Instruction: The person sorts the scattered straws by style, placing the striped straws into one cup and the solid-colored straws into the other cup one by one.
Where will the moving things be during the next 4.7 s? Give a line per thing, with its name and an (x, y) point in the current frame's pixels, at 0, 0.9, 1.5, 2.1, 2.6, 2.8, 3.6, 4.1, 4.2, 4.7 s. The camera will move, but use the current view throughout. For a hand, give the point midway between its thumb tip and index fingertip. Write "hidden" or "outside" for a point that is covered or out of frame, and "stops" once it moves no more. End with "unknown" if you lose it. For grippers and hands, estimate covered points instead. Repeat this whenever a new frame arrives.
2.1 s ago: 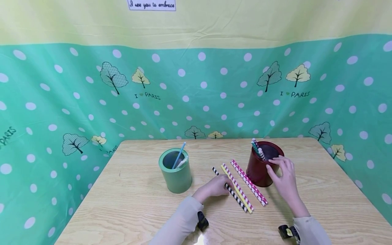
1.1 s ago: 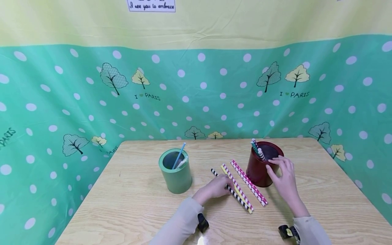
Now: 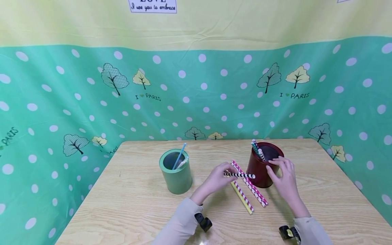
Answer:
black-and-white striped straw: (234, 175) (237, 159) (241, 147) (250, 148) (254, 151) (254, 152) (263, 156) stops
left hand: (236, 177) (236, 159) (238, 148) (246, 148) (252, 151) (253, 154) (244, 166) (238, 176) (238, 179) (236, 187)

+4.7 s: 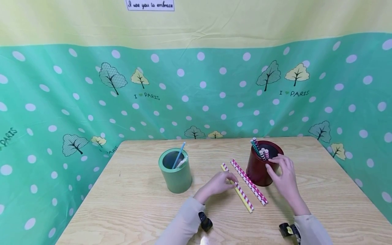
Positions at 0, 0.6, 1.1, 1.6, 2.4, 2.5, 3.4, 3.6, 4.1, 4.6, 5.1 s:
yellow straw: (236, 189) (236, 189) (236, 188) (232, 189) (232, 190) (232, 189) (233, 182) (233, 180) (234, 176) (235, 167) (236, 158)
left hand: (236, 186) (233, 188) (233, 188) (232, 191) (231, 193) (231, 193) (233, 184) (233, 182) (234, 178) (234, 170) (235, 161)

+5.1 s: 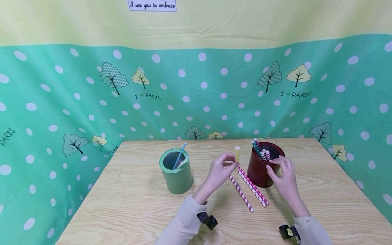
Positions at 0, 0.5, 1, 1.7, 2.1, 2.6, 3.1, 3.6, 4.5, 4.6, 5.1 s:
yellow straw: (237, 159) (239, 152) (242, 145) (247, 143) (251, 145) (253, 148) (256, 149) (256, 149) (261, 155) stops
left hand: (236, 162) (239, 154) (241, 146) (246, 143) (249, 144) (252, 147) (255, 150) (252, 149) (252, 160) (249, 162) (244, 177)

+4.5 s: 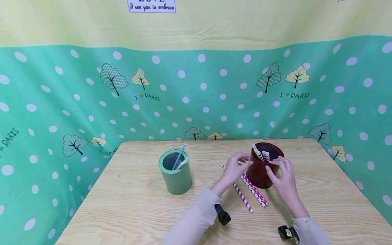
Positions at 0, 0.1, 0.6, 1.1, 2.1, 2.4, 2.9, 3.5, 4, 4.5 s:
left hand: (251, 160) (249, 163) (244, 177) (240, 185) (237, 191) (236, 191) (235, 193) (235, 195) (237, 191) (238, 187)

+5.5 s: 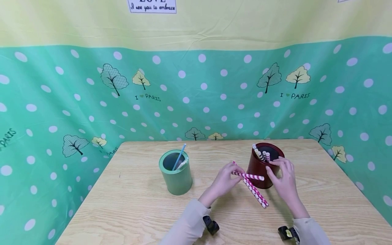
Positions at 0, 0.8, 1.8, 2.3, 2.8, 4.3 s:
pink-and-white striped straw: (242, 175) (245, 164) (247, 142) (251, 143) (254, 146) (264, 154)
left hand: (243, 177) (246, 164) (244, 141) (248, 141) (251, 143) (247, 179)

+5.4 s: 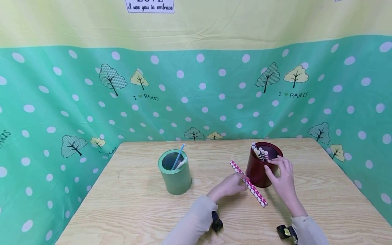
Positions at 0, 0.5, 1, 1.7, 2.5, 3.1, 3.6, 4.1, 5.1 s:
white straw with pink spots: (247, 184) (246, 184) (242, 187) (239, 187) (241, 185) (241, 176) (239, 164) (238, 154) (242, 137)
left hand: (247, 185) (247, 187) (243, 191) (241, 193) (243, 190) (243, 179) (239, 165) (237, 152) (240, 135)

